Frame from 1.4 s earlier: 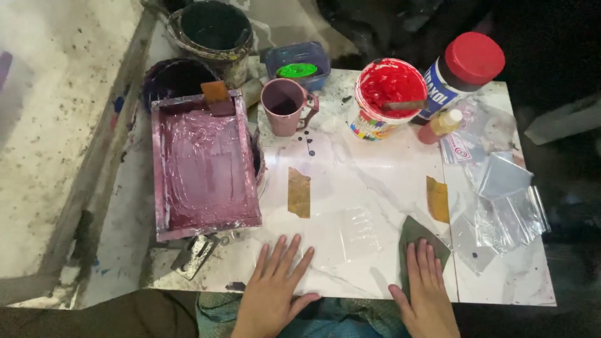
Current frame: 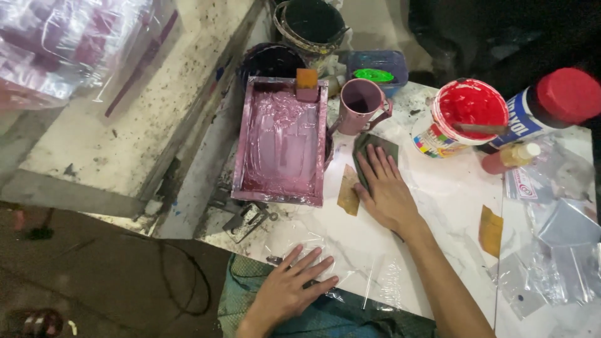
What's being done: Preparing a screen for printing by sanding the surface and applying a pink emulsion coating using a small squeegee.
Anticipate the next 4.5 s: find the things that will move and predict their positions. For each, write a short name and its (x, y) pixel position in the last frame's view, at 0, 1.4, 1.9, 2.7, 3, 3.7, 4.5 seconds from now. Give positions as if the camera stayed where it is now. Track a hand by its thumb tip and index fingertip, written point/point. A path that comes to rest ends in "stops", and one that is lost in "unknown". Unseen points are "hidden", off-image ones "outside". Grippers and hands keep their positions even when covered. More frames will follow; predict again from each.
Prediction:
dark green cloth: (376, 161) (456, 225) (442, 247) (490, 300) (474, 295) (403, 223) outside
clear plastic sheet: (352, 277) (316, 264) (308, 260) (312, 258) (319, 258) (318, 261) (326, 259)
left hand: (324, 287)/(339, 276) (302, 282)/(315, 271) (289, 277)/(305, 266) (295, 274)/(308, 265) (303, 274)/(316, 263) (305, 271)/(315, 261) (299, 264)/(309, 257)
right hand: (357, 184)/(358, 153) (422, 236)/(446, 210) (414, 262)/(433, 233) (443, 311)/(483, 285) (419, 311)/(465, 280) (371, 242)/(399, 210) outside

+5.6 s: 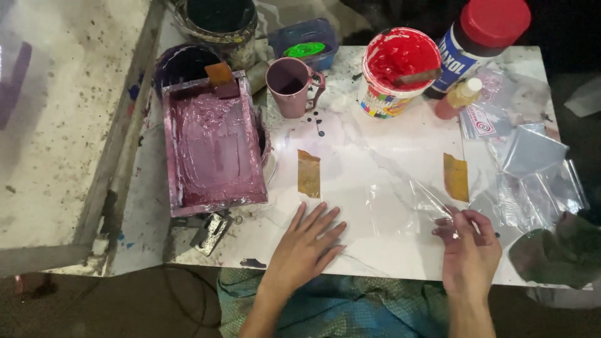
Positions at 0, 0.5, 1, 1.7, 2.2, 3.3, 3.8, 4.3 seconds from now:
clear plastic sheet: (385, 208) (377, 181) (368, 181) (378, 176) stops
left hand: (343, 248)/(345, 226) (334, 210)/(340, 189) (319, 198)/(318, 184) (324, 201)/(329, 181) (324, 202)/(328, 182) (320, 202)/(323, 183) stops
right hand: (457, 216)/(462, 214) (447, 195)/(458, 179) (415, 197)/(421, 177) (444, 184)/(453, 169) (419, 198)/(421, 181) (411, 202)/(413, 186) stops

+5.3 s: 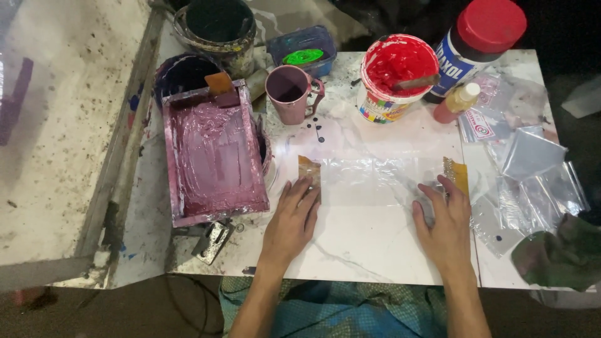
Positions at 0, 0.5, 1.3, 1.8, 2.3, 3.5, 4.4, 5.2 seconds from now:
pink-coated screen frame: (215, 154) (215, 154) (215, 152) (212, 152) (184, 136) (342, 196) (317, 179) (315, 179)
left hand: (319, 204)/(320, 187) (317, 204)/(320, 186) (208, 211)/(217, 211) (199, 212)/(213, 228) (159, 211)/(184, 228) (322, 241)/(334, 242) (311, 227)/(318, 234) (304, 232)/(276, 201)
right hand: (416, 203)/(422, 188) (342, 332)/(335, 296) (376, 213)/(377, 197) (372, 213)/(376, 193) (371, 213)/(375, 190) (389, 218)/(386, 201) (355, 194)/(354, 178) (352, 195)/(353, 180)

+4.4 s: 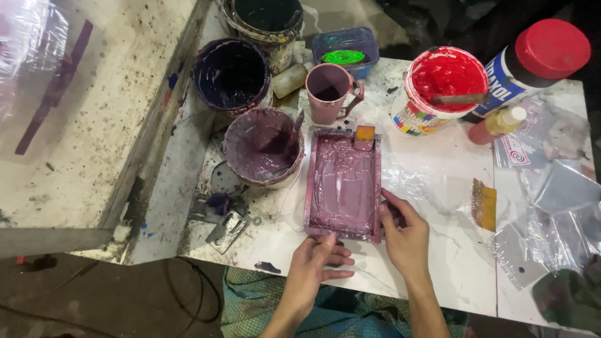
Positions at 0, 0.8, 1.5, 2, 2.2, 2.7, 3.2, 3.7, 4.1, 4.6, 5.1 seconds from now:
small orange squeegee: (363, 137) (363, 137) (363, 137) (363, 137) (363, 137) (347, 162) (347, 163) (348, 202) (355, 188) (344, 166) (344, 164)
left hand: (333, 234)/(338, 243) (325, 238)/(299, 203) (322, 238)/(301, 204) (333, 239)/(295, 195) (358, 246)/(306, 194) (354, 242)/(305, 194) stops
right hand: (381, 207)/(381, 191) (378, 207)/(380, 192) (377, 207)/(379, 193) (391, 186)/(394, 167) (372, 142)/(372, 117) (346, 166)/(343, 161) (347, 169)/(343, 160) (352, 209)/(340, 193) (361, 201)/(356, 191) (346, 172)/(341, 162) (345, 167)/(345, 165)

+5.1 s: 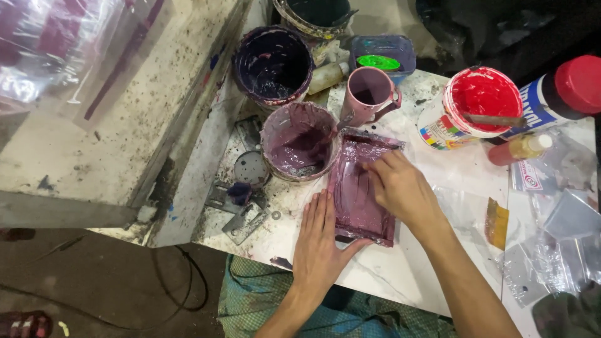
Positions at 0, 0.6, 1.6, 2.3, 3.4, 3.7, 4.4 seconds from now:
small orange squeegee: (368, 167) (365, 208) (357, 199) (367, 170) (362, 217) (370, 182) (374, 165)
right hand: (371, 171)/(371, 168) (375, 215)/(366, 203) (365, 232)/(357, 193) (371, 177)/(367, 166) (380, 234)/(363, 221) (375, 189)/(370, 180) (373, 169)/(374, 163)

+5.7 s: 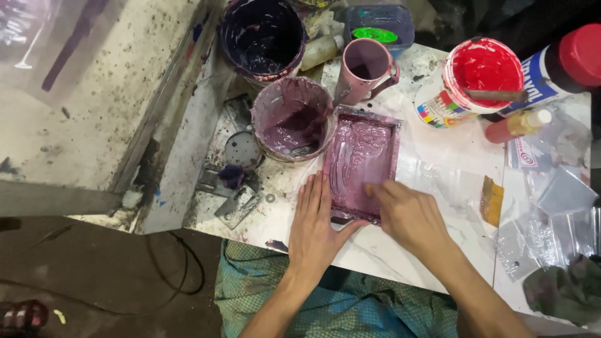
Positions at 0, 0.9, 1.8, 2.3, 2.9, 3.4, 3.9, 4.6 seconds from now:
pink-coated screen frame: (362, 166) (361, 168) (363, 168) (368, 168) (377, 165) (389, 162) (446, 198) (406, 179)
small orange squeegee: (370, 190) (385, 138) (400, 117) stops
left hand: (370, 225)/(328, 175) (369, 225)/(326, 174) (347, 220)/(334, 193) (337, 221)/(333, 209) (338, 214)/(333, 206) (345, 212)/(341, 202) (410, 252)/(404, 237) (375, 227)/(375, 219)
right hand: (386, 200)/(372, 193) (385, 140)/(387, 136) (415, 179)/(413, 166) (438, 184)/(437, 161) (437, 181)/(434, 161) (450, 185)/(444, 163) (528, 230)/(511, 209) (509, 222)/(492, 209)

